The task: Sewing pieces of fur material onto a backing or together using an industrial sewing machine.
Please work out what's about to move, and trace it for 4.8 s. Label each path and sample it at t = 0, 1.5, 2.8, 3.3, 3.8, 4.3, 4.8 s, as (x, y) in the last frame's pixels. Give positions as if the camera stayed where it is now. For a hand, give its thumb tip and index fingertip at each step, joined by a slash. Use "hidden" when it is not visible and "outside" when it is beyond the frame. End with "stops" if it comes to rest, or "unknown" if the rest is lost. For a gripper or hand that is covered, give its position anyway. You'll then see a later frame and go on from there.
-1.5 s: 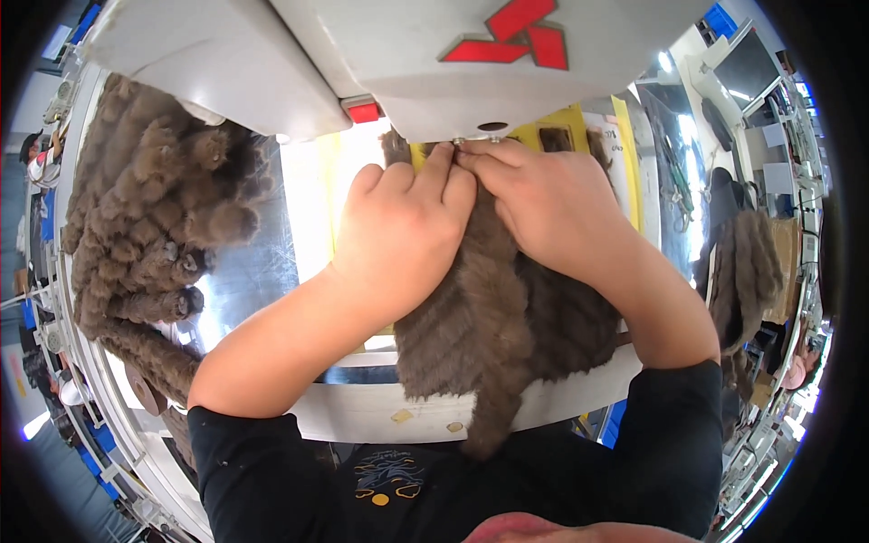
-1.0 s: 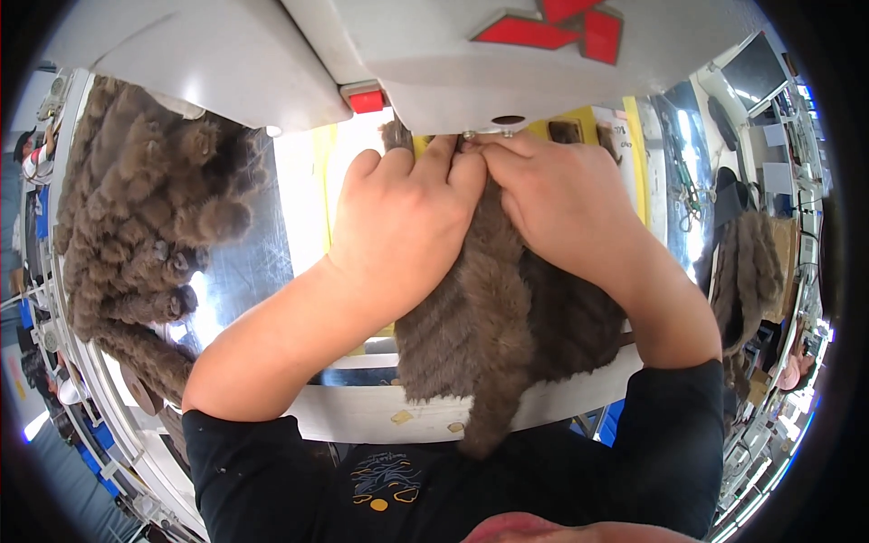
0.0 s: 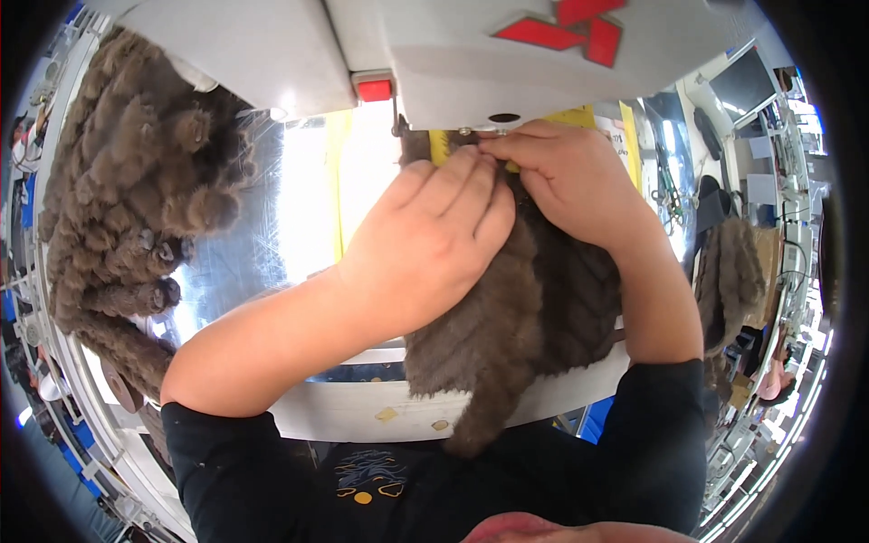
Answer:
brown fur handle strip: (511, 315) (508, 300) (437, 292) (426, 296) (431, 307) (443, 313) (434, 313)
brown chevron fur panel with black backing: (546, 282) (535, 261) (499, 271) (487, 267) (487, 285) (500, 287) (494, 278)
left hand: (464, 226)/(497, 180) (460, 244)/(491, 160) (364, 190)/(411, 113) (360, 199)/(405, 122) (361, 217)/(409, 141) (379, 228)/(432, 153) (376, 230)/(427, 152)
right hand: (526, 163)/(491, 148) (517, 106)/(504, 91) (489, 172)/(457, 156) (481, 182)/(455, 164) (475, 201)/(460, 193) (498, 207)/(490, 210) (493, 204)/(461, 192)

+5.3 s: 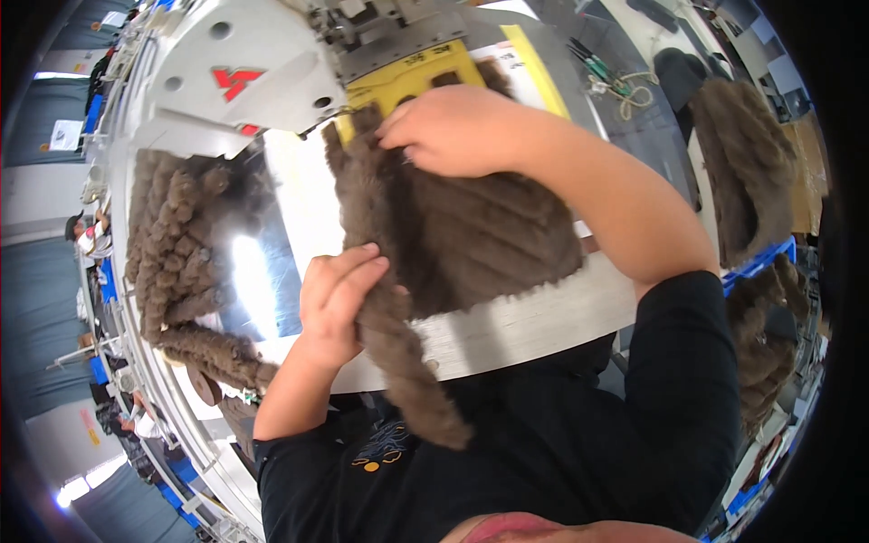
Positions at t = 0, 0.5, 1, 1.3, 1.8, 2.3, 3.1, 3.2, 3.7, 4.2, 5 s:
brown fur handle strip: (382, 291) (296, 322) (349, 312) (333, 248) (335, 261) (324, 269) (320, 258) (321, 253) (396, 268) (396, 258) (388, 252)
left hand: (391, 293)/(389, 266) (327, 362)/(285, 360) (374, 399)/(381, 393) (422, 337)/(403, 315) (432, 382)/(445, 347) (414, 307)/(421, 297) (413, 342)/(418, 306) (420, 332)/(421, 298) (399, 224)/(440, 178) (375, 220)/(372, 188) (367, 194)/(393, 161)
right hand: (420, 151)/(397, 145) (358, 259)/(365, 240) (372, 350)/(405, 364) (412, 385)/(437, 374) (478, 371)/(502, 349) (427, 370)/(431, 316) (434, 358)/(433, 327) (436, 348)/(444, 313) (419, 127)/(432, 132) (386, 121)/(374, 101) (379, 119)/(386, 114)

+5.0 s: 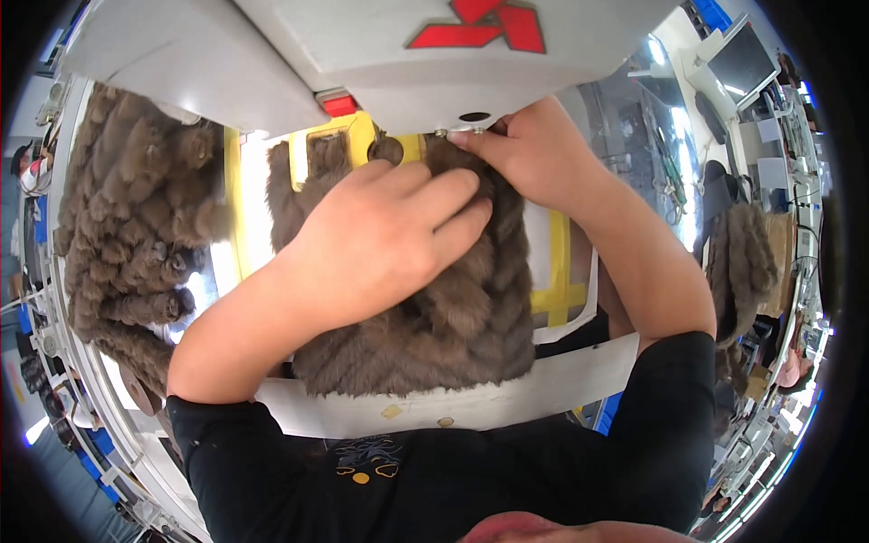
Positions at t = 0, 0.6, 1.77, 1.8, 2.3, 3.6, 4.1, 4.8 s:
brown fur handle strip: (437, 310) (426, 309) (416, 303) (416, 304) (425, 299) (437, 299) (438, 302) (463, 303)
brown chevron fur panel with black backing: (414, 310) (414, 310) (414, 284) (414, 285) (406, 293) (419, 284) (417, 289) (421, 315)
left hand: (429, 233)/(477, 203) (430, 223)/(463, 178) (415, 181)/(427, 159) (416, 181)/(429, 159) (424, 178)/(432, 159) (431, 186)/(439, 167) (434, 187)/(448, 157) (444, 216)/(464, 178)
right hand: (459, 136)/(461, 129) (491, 168)/(471, 152) (499, 166)/(472, 153) (500, 166)/(472, 153) (513, 173)/(470, 152) (515, 165)/(482, 144) (518, 151)/(473, 138) (520, 141)/(481, 132)

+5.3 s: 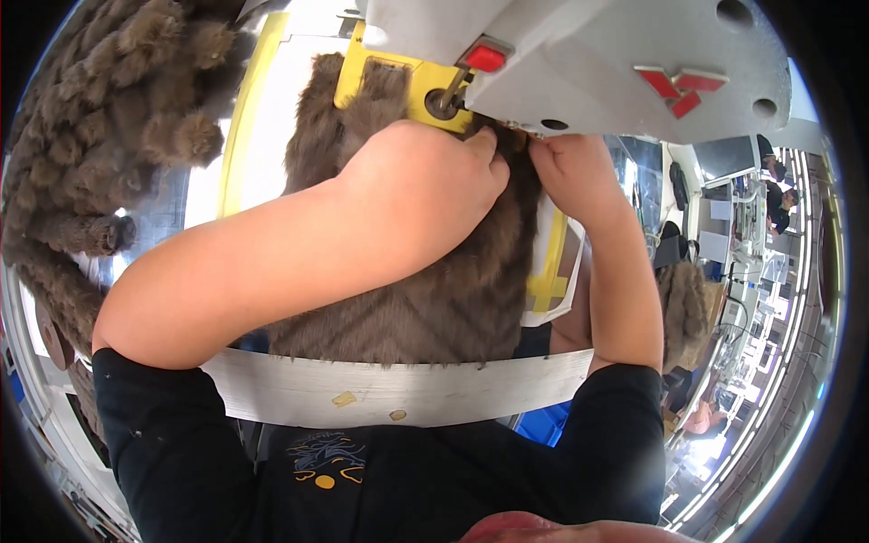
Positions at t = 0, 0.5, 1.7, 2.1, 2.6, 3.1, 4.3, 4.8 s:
brown fur handle strip: (441, 278) (441, 271) (407, 260) (409, 263) (417, 291) (414, 300) (478, 294) (435, 357)
brown chevron fur panel with black backing: (414, 285) (412, 285) (390, 260) (391, 264) (397, 275) (401, 273) (481, 261) (431, 311)
left hand: (453, 185)/(478, 155) (434, 183)/(461, 139) (412, 159)/(438, 136) (413, 174)/(441, 153) (404, 206)/(445, 181) (409, 210)/(443, 176) (469, 310)/(465, 295) (405, 391)/(427, 376)
right hand: (534, 139)/(523, 135) (524, 122)/(517, 105) (507, 168)/(473, 141) (509, 178)/(473, 154) (507, 190)/(482, 179) (500, 187)/(479, 170) (560, 164)/(548, 166) (549, 232)/(547, 219)

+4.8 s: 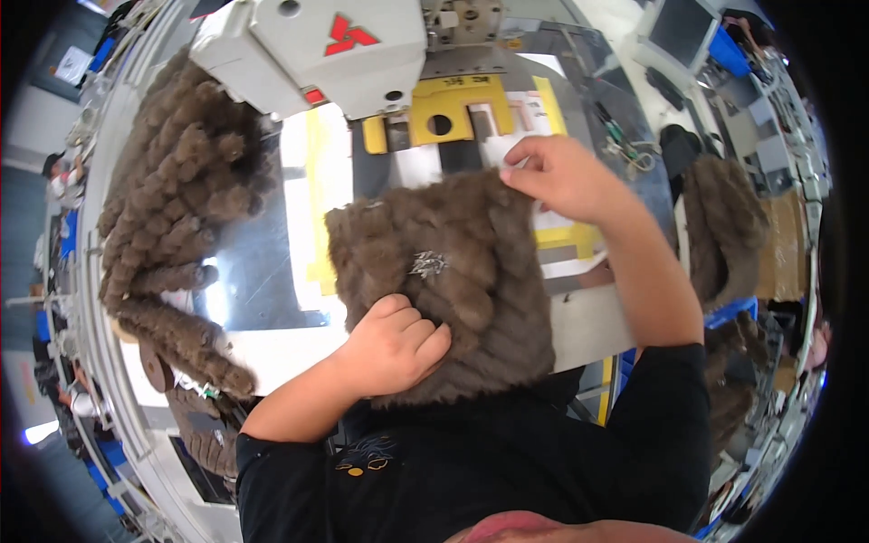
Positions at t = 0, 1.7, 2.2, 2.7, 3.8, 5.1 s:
brown chevron fur panel with black backing: (445, 285) hidden (720, 219) stops
brown chevron fur panel with black backing: hidden (186, 444) (194, 436) (200, 416) hidden hidden
left hand: (433, 358)/(440, 335) (297, 287)/(275, 269) (221, 403)/(200, 398) (234, 412)/(226, 423) (227, 400)/(208, 404) (217, 420)/(213, 428)

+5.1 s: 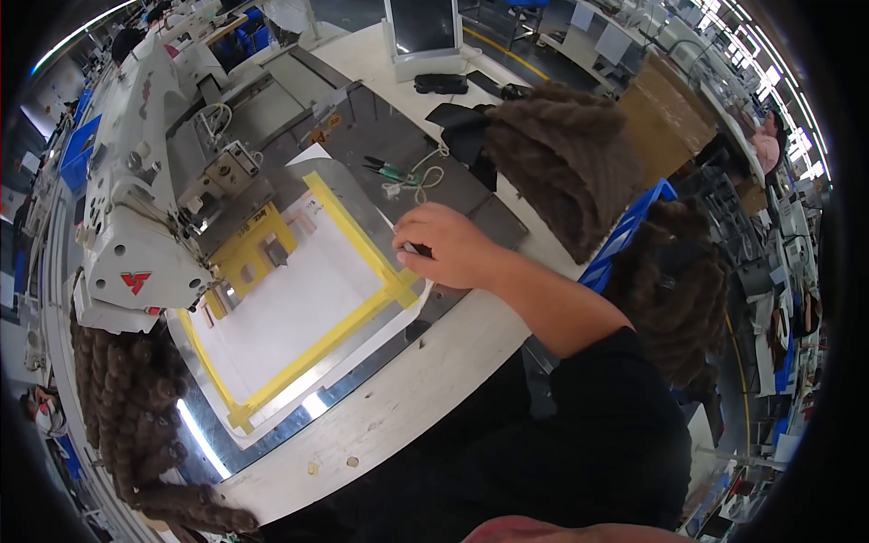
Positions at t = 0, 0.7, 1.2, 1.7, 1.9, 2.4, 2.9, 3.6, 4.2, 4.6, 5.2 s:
brown chevron fur panel with black backing: hidden hidden outside outside (150, 520) (259, 384) (322, 287) (342, 371) (316, 412) (337, 446) (351, 408)
right hand: (403, 258)/(401, 247) (410, 257)/(404, 246) (415, 261)/(406, 248) (415, 241)/(405, 228) (355, 344)/(313, 317) (312, 333)/(279, 296) (334, 295)/(316, 239) (366, 423)/(332, 346) (398, 413)/(334, 398) (373, 374)/(343, 365) (328, 265)/(318, 263)

